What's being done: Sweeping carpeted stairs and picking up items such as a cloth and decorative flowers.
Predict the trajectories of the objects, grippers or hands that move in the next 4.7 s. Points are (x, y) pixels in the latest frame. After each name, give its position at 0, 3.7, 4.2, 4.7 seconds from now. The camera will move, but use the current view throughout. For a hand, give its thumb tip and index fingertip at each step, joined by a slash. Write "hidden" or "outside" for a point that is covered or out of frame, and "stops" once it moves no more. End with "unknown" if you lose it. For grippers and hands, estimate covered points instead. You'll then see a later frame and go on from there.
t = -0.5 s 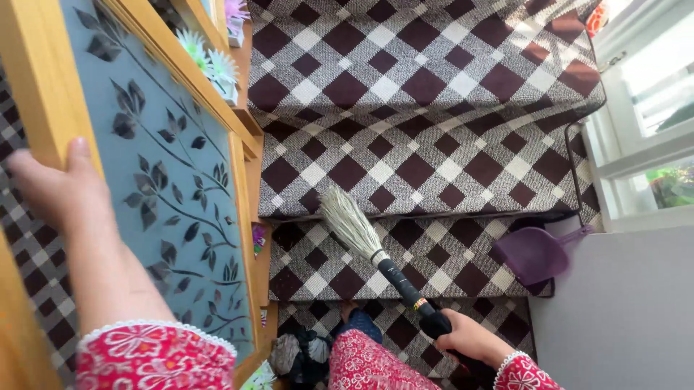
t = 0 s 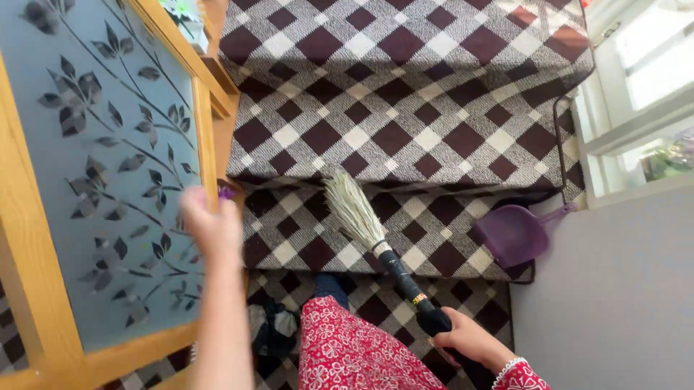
straw hand broom with black handle: (384, 252) hidden hidden (424, 294)
dark teal and beige cloth: (271, 328) hidden (48, 305) outside

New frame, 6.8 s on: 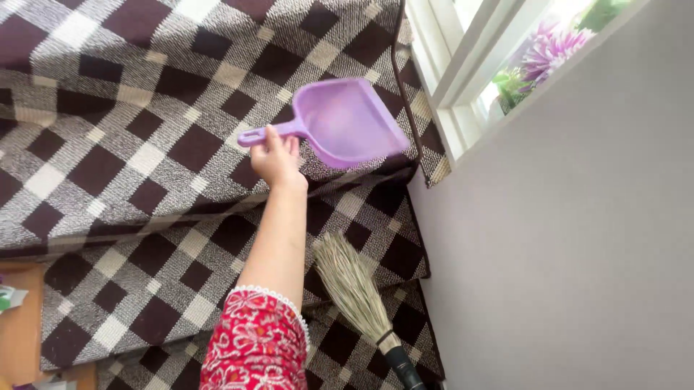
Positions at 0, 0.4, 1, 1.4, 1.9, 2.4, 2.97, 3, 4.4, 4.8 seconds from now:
straw hand broom with black handle: hidden hidden (450, 269) (428, 272) (449, 261) (412, 280) (387, 286) (388, 287) (335, 363) (421, 299)
left hand: (274, 128)/(280, 131) (268, 288)/(274, 283) outside outside outside (270, 387)/(282, 382) outside outside outside outside

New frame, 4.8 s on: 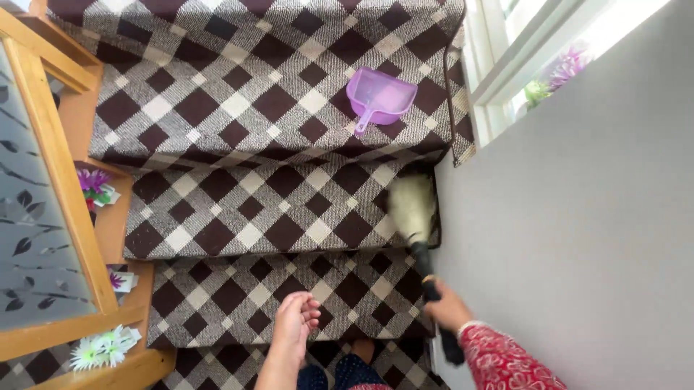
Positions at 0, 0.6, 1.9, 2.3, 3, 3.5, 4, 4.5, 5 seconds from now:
straw hand broom with black handle: (419, 249) (418, 249) (385, 230) (329, 236) (305, 242) (323, 238) (264, 257) (311, 187) (323, 181)
left hand: (304, 295)/(311, 294) (311, 297)/(317, 297) (280, 306)/(287, 304) (243, 300)/(249, 302) outside outside outside outside outside
right hand: (426, 311)/(428, 281) (429, 310)/(431, 283) (394, 287)/(400, 258) (367, 301)/(365, 267) (327, 301)/(331, 274) (344, 293)/(348, 272) (286, 316)/(291, 290) (329, 254)/(339, 220) (341, 250)/(347, 216)

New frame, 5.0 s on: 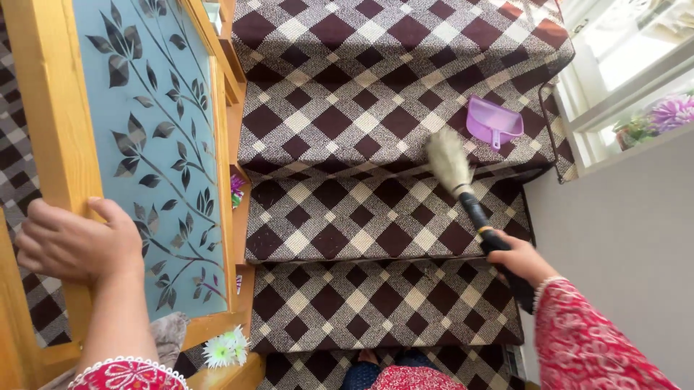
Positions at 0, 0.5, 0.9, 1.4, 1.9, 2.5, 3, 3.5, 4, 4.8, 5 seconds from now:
straw hand broom with black handle: (466, 198) (438, 249) (398, 257) (442, 229) (377, 265) (341, 297) (344, 260) (353, 235) (318, 206) (314, 235) (317, 201)
left hand: (89, 222)/(60, 218) (102, 236)/(53, 223) (100, 245)/(43, 229) (105, 250)/(48, 237) (104, 255)/(47, 242) (108, 249)/(45, 240) (109, 252)/(46, 241) (113, 247)/(50, 240) (119, 247)/(54, 241) stops
right hand: (491, 264)/(487, 233) (482, 318)/(476, 283) (438, 307)/(430, 283) (464, 289)/(459, 263) (443, 317)/(425, 284) (418, 326)/(391, 297) (401, 289)/(384, 264) (402, 271)/(392, 249) (364, 241)/(349, 219) (380, 238)/(352, 223) (372, 230)/(351, 210)

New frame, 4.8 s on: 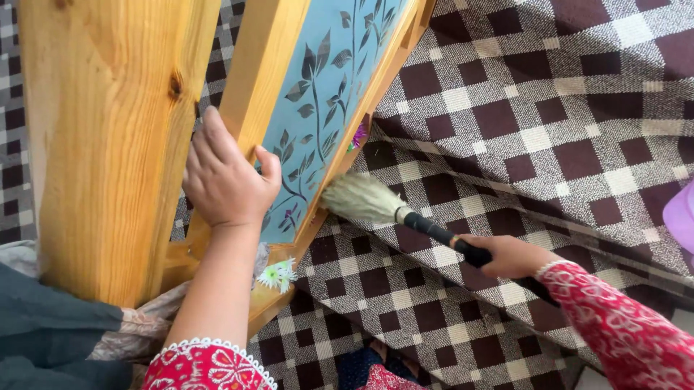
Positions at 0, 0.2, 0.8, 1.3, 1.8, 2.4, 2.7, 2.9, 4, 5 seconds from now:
straw hand broom with black handle: (410, 219) (431, 187) (425, 203) (441, 190) (439, 196) (436, 203) (412, 239) (434, 196) (395, 219) (421, 207)
right hand: (481, 267)/(455, 230) (474, 251)/(460, 216) (473, 253)/(458, 225) (486, 254)/(472, 220) (490, 263)/(475, 228) (476, 262)/(464, 232) (495, 288)/(464, 250) (481, 257)/(466, 223) (447, 286)/(432, 245) (499, 270)/(476, 231)

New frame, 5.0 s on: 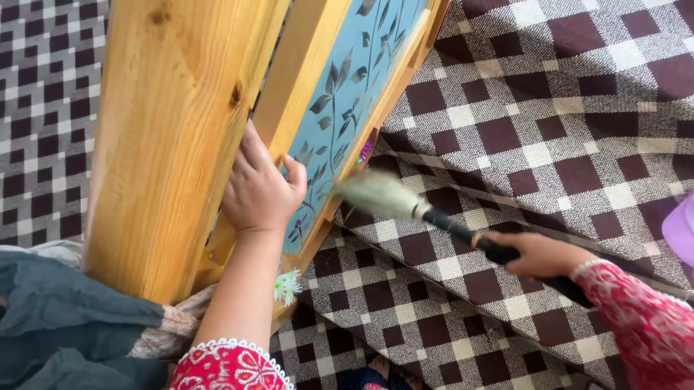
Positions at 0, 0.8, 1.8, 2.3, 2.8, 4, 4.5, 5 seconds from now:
straw hand broom with black handle: (429, 214) (421, 234) (456, 232) (478, 239) (440, 269) (440, 268) (403, 265) (496, 309)
left hand: (283, 158)/(236, 115) (277, 154)/(233, 114) (272, 149)/(231, 113) (273, 148)/(232, 114) (276, 150)/(234, 111) (234, 101)/(228, 108) (233, 96)/(230, 106) (253, 107)/(235, 92)
right hand: (508, 274)/(483, 237) (474, 285)/(455, 252) (485, 295)/(477, 262) (502, 313)/(496, 274) (491, 351)/(483, 306) (480, 351)/(475, 308) (435, 340)/(432, 301) (487, 385)/(498, 354)

